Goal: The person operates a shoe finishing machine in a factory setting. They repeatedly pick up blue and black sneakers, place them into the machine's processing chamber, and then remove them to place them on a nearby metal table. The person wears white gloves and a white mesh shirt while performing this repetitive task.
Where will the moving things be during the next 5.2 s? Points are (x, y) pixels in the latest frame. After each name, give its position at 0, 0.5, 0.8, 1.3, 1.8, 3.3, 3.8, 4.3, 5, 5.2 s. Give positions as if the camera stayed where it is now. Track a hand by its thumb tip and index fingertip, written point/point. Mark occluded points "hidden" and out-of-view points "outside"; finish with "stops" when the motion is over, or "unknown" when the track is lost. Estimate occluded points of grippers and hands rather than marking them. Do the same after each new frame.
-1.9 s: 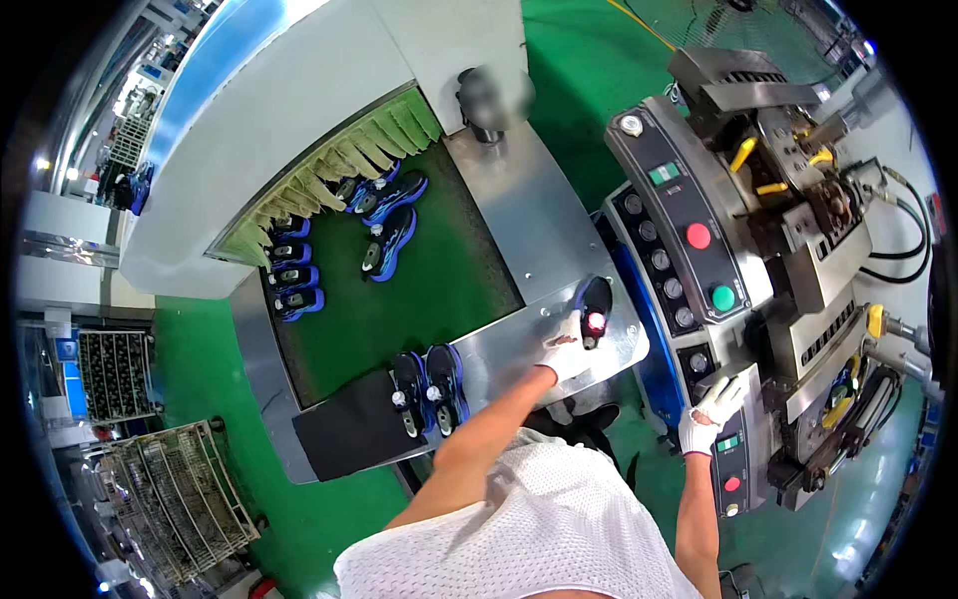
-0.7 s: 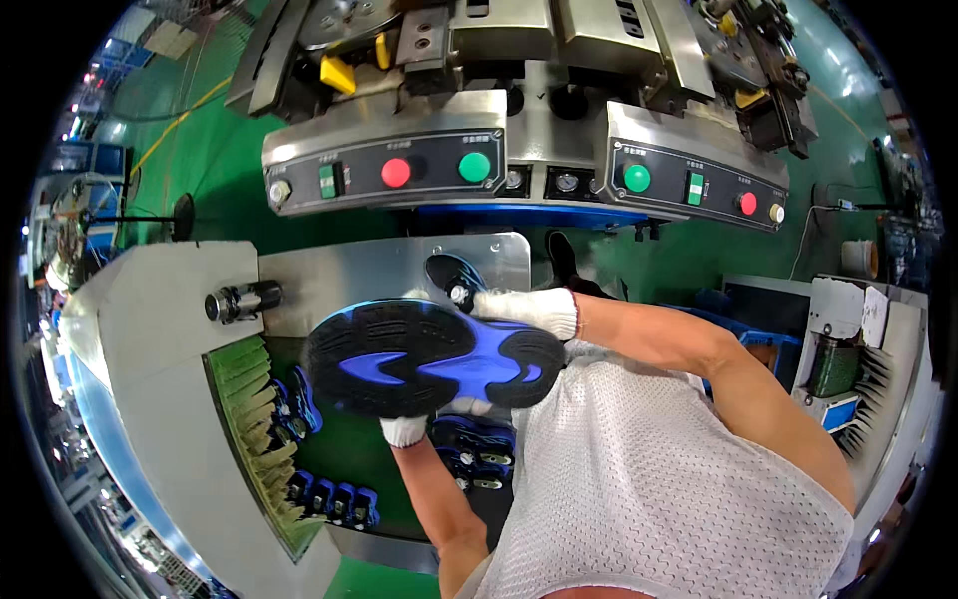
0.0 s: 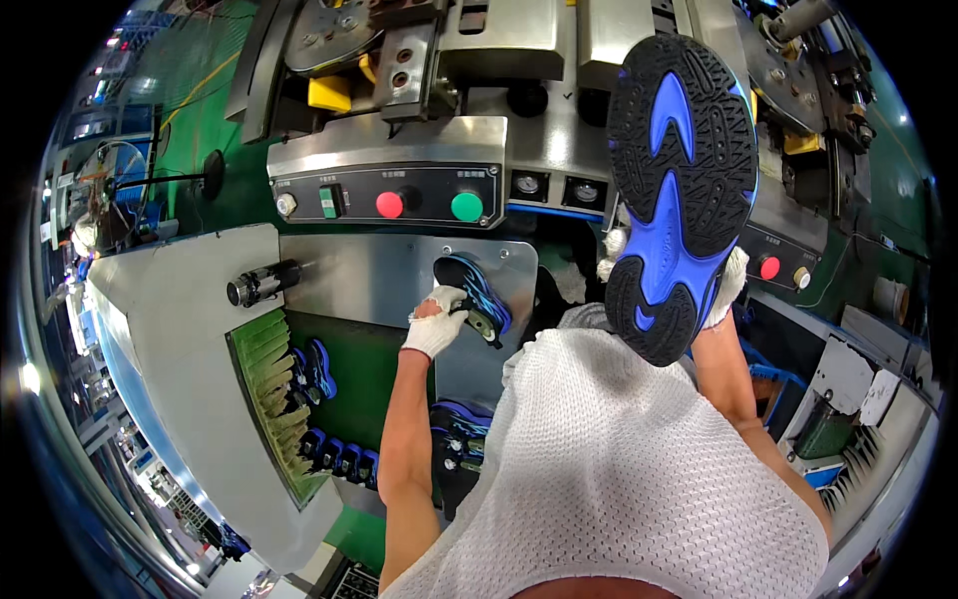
black and blue sneaker: (473, 297) (469, 290) (471, 292) (475, 297) (475, 297) (475, 297) (475, 297) (475, 297) (381, 267) (374, 265)
black and blue sneaker: (677, 199) (514, 312) (465, 343) (520, 262) (581, 188) (440, 8) outside (342, 45) hidden hidden
black and blue sneaker: hidden hidden hidden outside outside (429, 352) (439, 356) (453, 372) stops
left hand: (464, 314)/(462, 297) (474, 295)/(477, 282) (481, 296)/(484, 281) (455, 295)/(438, 273) (369, 75)/(347, 49) (446, 359)/(416, 361) (472, 360)/(451, 375) (435, 411)/(409, 420) (381, 478)/(376, 483) (385, 474)/(382, 477)
right hand: (732, 251)/(654, 184) (674, 283)/(601, 208) (600, 298)/(529, 246) (593, 307)/(526, 241) (611, 243)/(584, 180) (431, 1)/outside (377, 3)/outside (508, 227)/(482, 173) (387, 266)/(379, 237) (378, 273)/(369, 238)

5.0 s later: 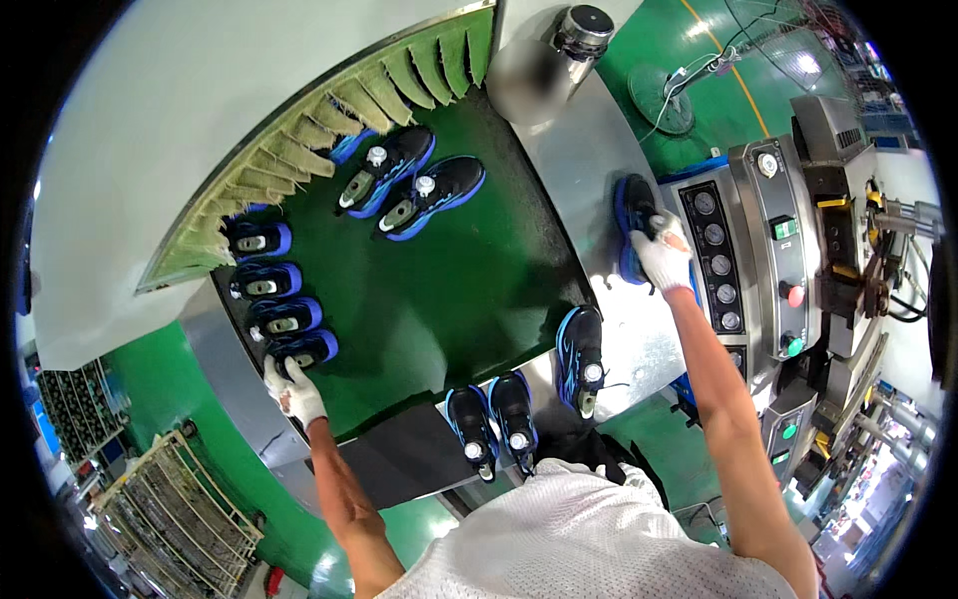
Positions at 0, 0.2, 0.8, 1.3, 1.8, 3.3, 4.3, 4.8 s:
black and blue sneaker: (305, 350) (317, 353) (765, 379) (797, 517) (795, 519) (833, 376) hidden hidden
black and blue sneaker: (846, 407) (846, 407) (846, 407) (846, 407) (846, 407) (660, 355) (657, 363) (657, 363)
left hand: (286, 359)/(268, 357) (299, 362)/(287, 359) (726, 414)/(751, 397) (825, 442)/(848, 425) (839, 405)/(846, 377) (649, 384)/(635, 350) (544, 451)/(540, 436) (508, 429)/(508, 411)
right hand: (640, 232)/(665, 212) (630, 224)/(658, 199) (702, 400)/(732, 368) (770, 517)/(776, 494) (771, 516)/(774, 502) (822, 363)/(821, 370) (692, 398)/(723, 375) (659, 440)/(680, 418)

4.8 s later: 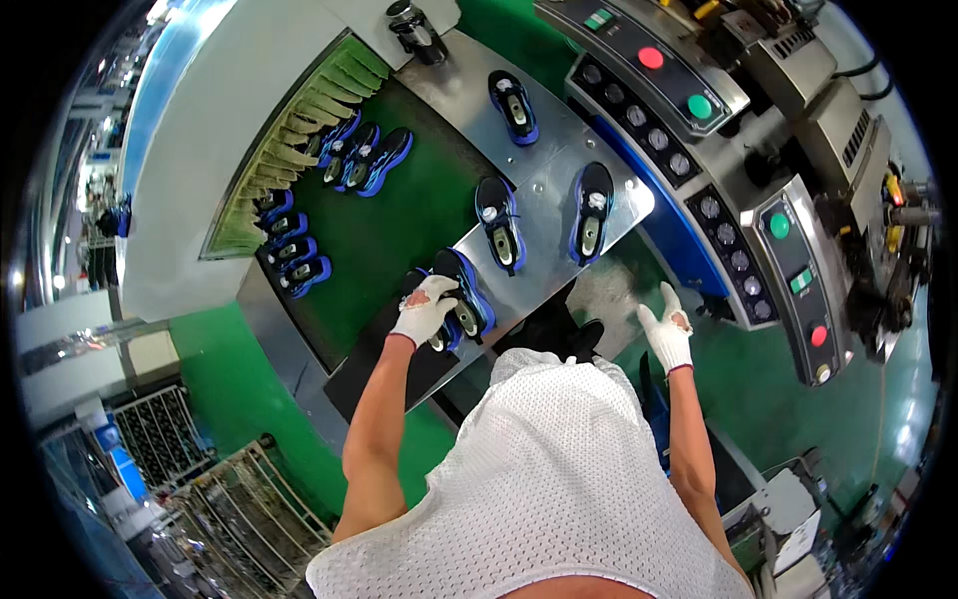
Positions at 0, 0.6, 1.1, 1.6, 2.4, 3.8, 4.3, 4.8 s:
black and blue sneaker: (591, 213) (591, 213) (591, 213) (598, 206) (642, 178) (459, 108) stops
black and blue sneaker: (465, 294) (463, 269) (469, 254) stops
black and blue sneaker: (382, 160) (382, 160) (389, 159) (417, 178) (778, 154) (789, 165) (802, 158) (784, 186)
left hand: (453, 302)/(454, 288) (452, 280)/(454, 265) (382, 168)/(360, 147) (414, 186)/(394, 175) (638, 140)/(628, 111) (466, 101)/(453, 88) (715, 13)/outside outside
right hand: (640, 309)/(665, 283) (629, 315)/(649, 294) (629, 283)/(656, 264) (591, 234)/(620, 214) (809, 190)/(777, 149) (812, 185)/(778, 166) (817, 183)/(784, 163) (777, 218)/(777, 205)

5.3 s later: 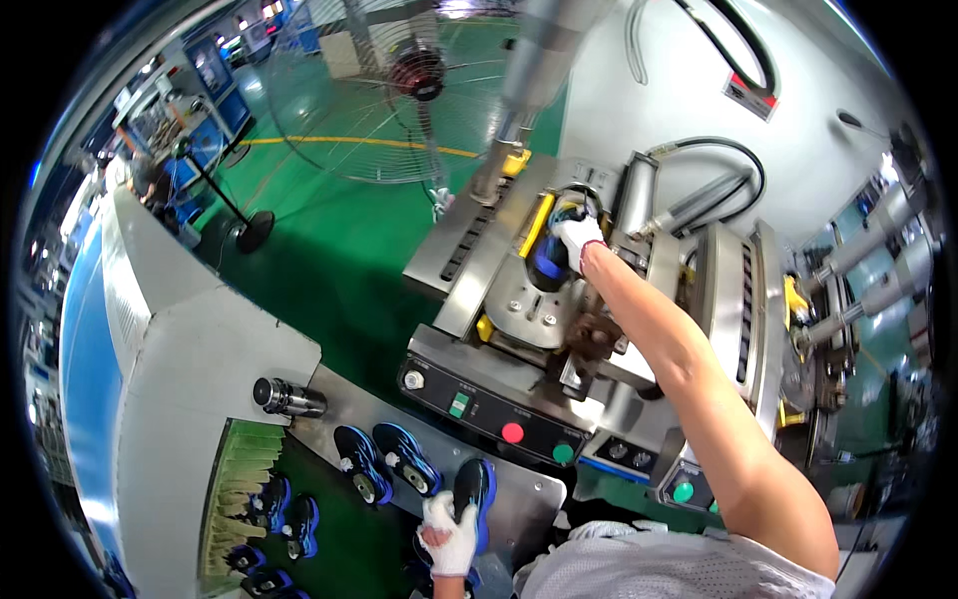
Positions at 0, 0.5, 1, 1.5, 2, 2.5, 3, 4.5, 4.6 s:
black and blue sneaker: (407, 458) (407, 458) (407, 458) (394, 462) (546, 522) (716, 598) outside hidden hidden
black and blue sneaker: (472, 505) (465, 529) (464, 532) (469, 528) (489, 538) (703, 578) (803, 597) hidden hidden
black and blue sneaker: (557, 247) (557, 230) (527, 255) (527, 255) hidden hidden hidden hidden hidden
left hand: (470, 516)/(446, 505) (488, 549)/(461, 543) (500, 536)/(461, 534) (505, 541)/(468, 534) (505, 552)/(473, 539) (665, 595)/(668, 559) outside/(805, 583) outside outside
right hand: (542, 229)/(549, 225) (530, 224)/(533, 219) (544, 454)/(528, 410) (407, 481)/(422, 451) (554, 526)/(564, 514) outside/(686, 598) outside (642, 548)/(654, 536) (637, 544)/(649, 532)

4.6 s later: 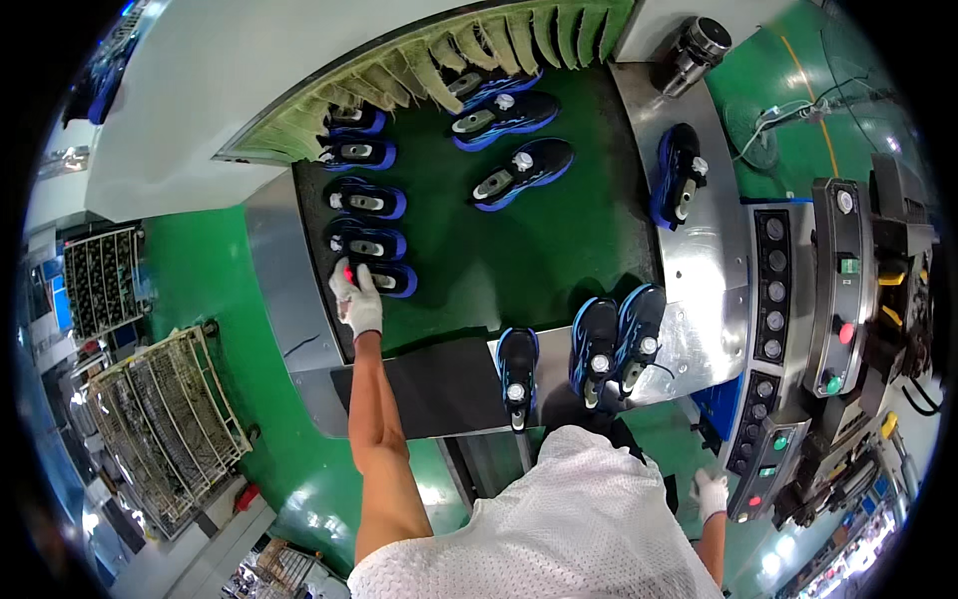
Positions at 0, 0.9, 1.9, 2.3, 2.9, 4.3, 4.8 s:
black and blue sneaker: (639, 337) (639, 337) (639, 337) (639, 337) (639, 337) (669, 586) outside
black and blue sneaker: hidden (861, 528) (844, 469) (786, 447) (676, 345) (619, 590) outside
black and blue sneaker: (382, 279) (795, 528) (808, 554) (844, 452) hidden hidden hidden
left hand: (365, 268)/(343, 260) (808, 509)/(841, 503) (843, 459)/(849, 432) (752, 441)/(760, 398) (673, 380)/(655, 342) (657, 578)/(687, 564) outside
right hand: (699, 471)/(703, 471) (770, 514)/(774, 496) (787, 552)/(787, 546) (837, 439)/(833, 443) (783, 428)/(813, 423) outside/(613, 592) outside

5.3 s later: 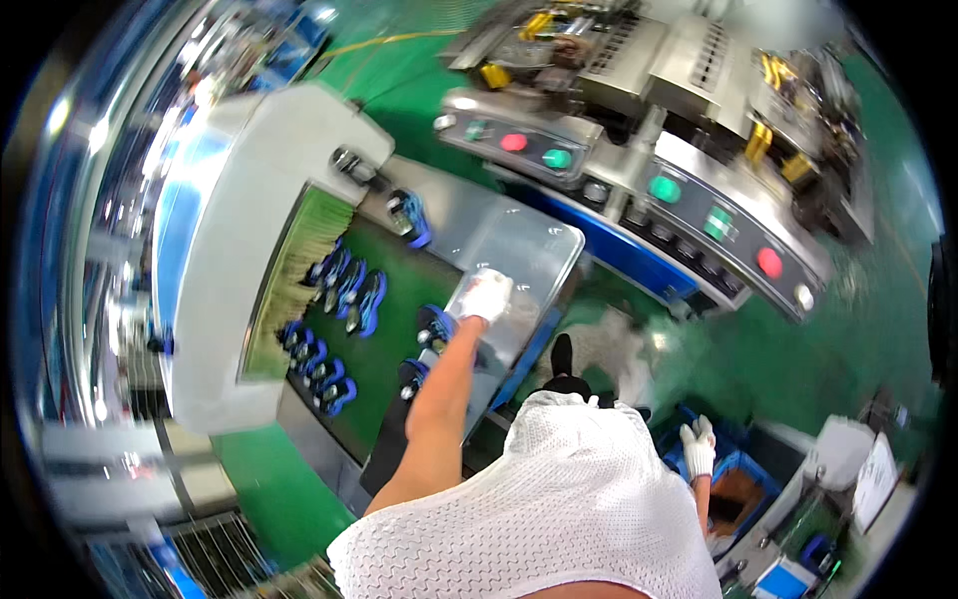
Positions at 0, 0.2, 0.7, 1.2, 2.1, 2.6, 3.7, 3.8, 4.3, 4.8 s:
black and blue sneaker: hidden hidden (588, 34) (588, 34) (571, 36) (473, 146) (499, 291) (492, 283) (501, 292) (478, 320)
black and blue sneaker: (365, 304) (385, 292) (404, 307) (468, 245) (686, 160) (545, 30) (552, 33) (552, 33) hidden hidden
black and blue sneaker: (337, 395) (337, 395) (337, 395) (337, 395) (337, 395) (337, 395) (337, 395) (337, 395) (337, 395) (363, 384)
left hand: (506, 287)/(498, 282) (373, 276)/(367, 278) (402, 311)/(390, 304) (443, 239)/(439, 210) (572, 33)/(548, 22) (469, 169)/(447, 160) (515, 302)/(503, 322) (502, 294)/(495, 314) (405, 358)/(398, 354) (351, 387)/(345, 394)
right hand: (684, 427)/(701, 416) (685, 429)/(692, 425) (660, 326)/(673, 319) (493, 224)/(466, 242) (694, 163)/(693, 153) (548, 21)/(554, 23) (597, 193)/(578, 141) (594, 196)/(595, 159) (507, 309)/(521, 274) (504, 331)/(518, 291)

